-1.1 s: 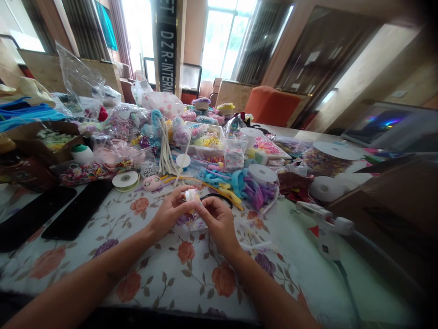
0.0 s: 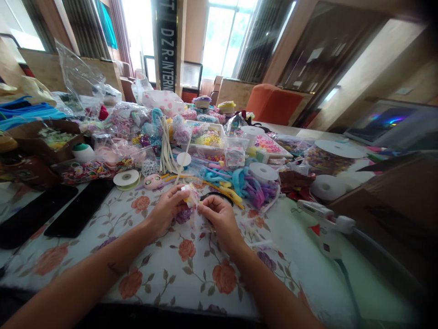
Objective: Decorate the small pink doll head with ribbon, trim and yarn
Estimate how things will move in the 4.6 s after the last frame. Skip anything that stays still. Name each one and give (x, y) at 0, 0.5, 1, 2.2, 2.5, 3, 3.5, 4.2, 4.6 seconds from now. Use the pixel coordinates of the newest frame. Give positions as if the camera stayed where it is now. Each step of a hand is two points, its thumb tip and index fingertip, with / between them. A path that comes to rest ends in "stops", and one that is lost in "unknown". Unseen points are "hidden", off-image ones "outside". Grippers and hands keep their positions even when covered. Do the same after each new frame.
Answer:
sheer ribbon trim with pastel flowers: (199, 222) (201, 225) (204, 228) (204, 228) (196, 213) (196, 213) (204, 227) stops

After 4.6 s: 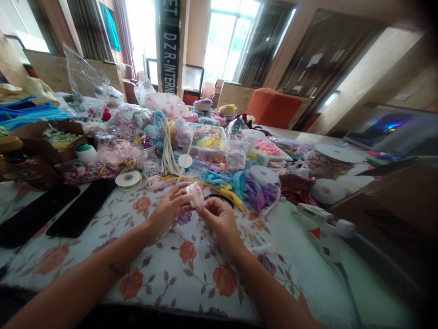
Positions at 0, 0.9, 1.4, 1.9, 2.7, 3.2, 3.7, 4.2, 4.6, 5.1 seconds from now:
small pink doll head: (196, 195) (188, 192) (188, 194) (189, 193) (188, 194) (188, 194) (188, 194) (187, 193) (188, 194) (186, 191)
sheer ribbon trim with pastel flowers: (206, 230) (212, 242) (212, 246) (213, 246) (188, 223) stops
white hot glue gun: (327, 230) (327, 230) (327, 230) (350, 235) (214, 234) stops
left hand: (192, 193)/(193, 185) (185, 186)/(187, 183) (184, 187)/(185, 186) (183, 187)/(187, 180) (187, 188)/(188, 182) (186, 188)/(189, 182) (187, 189)/(188, 182) (185, 185)/(186, 180) (186, 188)/(188, 182) (182, 185)/(184, 182)
right hand: (196, 206)/(204, 211) (235, 207)/(233, 200) (323, 241)/(342, 250) (315, 237)/(314, 239) (198, 243)/(194, 260) (199, 243)/(195, 271) (199, 242)/(196, 273) (200, 242)/(197, 267) (200, 243)/(196, 268) (200, 242)/(197, 271)

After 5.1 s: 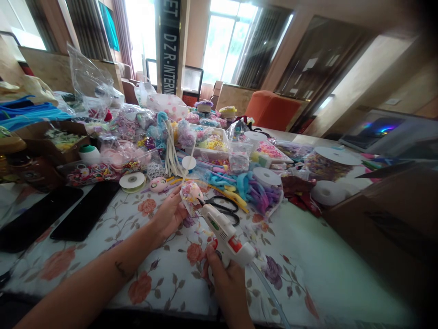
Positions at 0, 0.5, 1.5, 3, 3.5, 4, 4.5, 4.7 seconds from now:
sheer ribbon trim with pastel flowers: (195, 225) (196, 225) (196, 226) (214, 246) (214, 245) (183, 200) (191, 204) (192, 207)
white hot glue gun: (227, 237) (226, 237) (226, 238) (338, 237) (335, 236) (331, 233) stops
left hand: (189, 187)/(190, 184) (191, 189)/(194, 184) (188, 187)/(193, 181) (185, 190)/(186, 178) (186, 187)/(188, 178) (186, 188)/(191, 182) (195, 195)/(188, 178) (195, 195)/(187, 176)
right hand: (208, 245)/(206, 274) (208, 246)/(206, 275) (209, 246)/(205, 272) (325, 241)/(327, 249) (325, 254)/(326, 252) (186, 208)/(187, 203) (187, 215)/(195, 221) (189, 213)/(193, 213)

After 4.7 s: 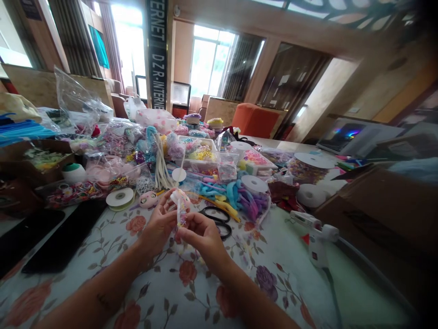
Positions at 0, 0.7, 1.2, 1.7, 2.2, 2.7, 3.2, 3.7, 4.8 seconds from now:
small pink doll head: (181, 202) (183, 201) (184, 204) (182, 204) (182, 205) (183, 206) (183, 206) (185, 208) (185, 211)
sheer ribbon trim with pastel flowers: (181, 221) (197, 212) (195, 211) (193, 212) (193, 213) (192, 214) (243, 255) stops
left hand: (184, 208)/(176, 189) (187, 209)/(178, 189) (187, 210)/(179, 194) (179, 201)/(178, 195) (179, 200)/(179, 197) (179, 201)/(180, 199) (182, 204)/(183, 198) (183, 205)/(187, 202) (184, 206)/(186, 205)
right hand: (178, 229)/(182, 228) (195, 210)/(196, 214) (194, 209)/(198, 217) (191, 212)/(195, 218) (190, 214)/(192, 219) (189, 214)/(192, 219) (190, 213)/(192, 218) (192, 212)/(195, 220) (193, 212)/(197, 221)

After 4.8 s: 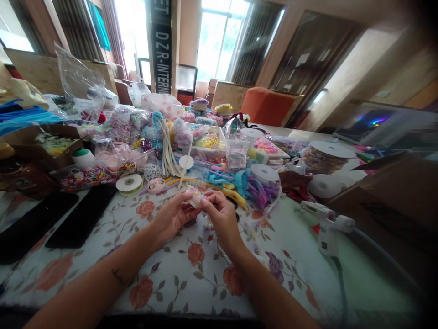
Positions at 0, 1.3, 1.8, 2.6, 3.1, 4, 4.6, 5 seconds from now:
left hand: (193, 193)/(195, 191) (193, 192)/(196, 189) (197, 194)/(197, 185) (196, 194)/(199, 184) (193, 192)/(197, 180) (189, 189)/(193, 182) (184, 186)/(192, 183) (183, 184)/(193, 182)
right hand: (202, 198)/(206, 207) (198, 199)/(204, 207) (198, 198)/(204, 206) (201, 198)/(206, 204) (198, 200)/(207, 204) (195, 203)/(204, 205) (191, 206)/(201, 208) (192, 206)/(202, 207)

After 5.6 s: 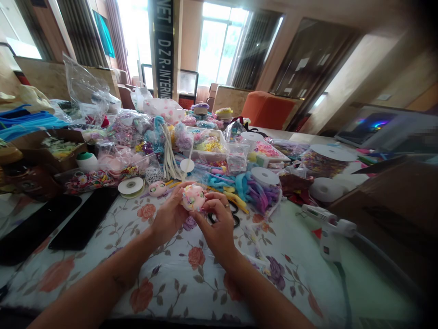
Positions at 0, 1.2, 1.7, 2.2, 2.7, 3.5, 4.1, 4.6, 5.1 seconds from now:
sheer ribbon trim with pastel flowers: (255, 251) (216, 230) (213, 226) (212, 227) (212, 225) (210, 222) (210, 230) (259, 253) (258, 251)
left hand: (184, 187)/(194, 183) (198, 218)/(187, 185) (197, 211)/(184, 181) (198, 207)/(188, 178) (198, 206)/(189, 177) (189, 196)/(184, 177) (193, 197)/(196, 192) (187, 190)/(193, 189) (188, 191)/(194, 191)
right hand: (194, 209)/(203, 212) (211, 196)/(208, 195) (211, 194)/(208, 195) (210, 194)/(209, 200) (209, 194)/(208, 201) (203, 198)/(204, 193) (198, 201)/(203, 196) (201, 200)/(203, 204) (198, 202)/(203, 204)

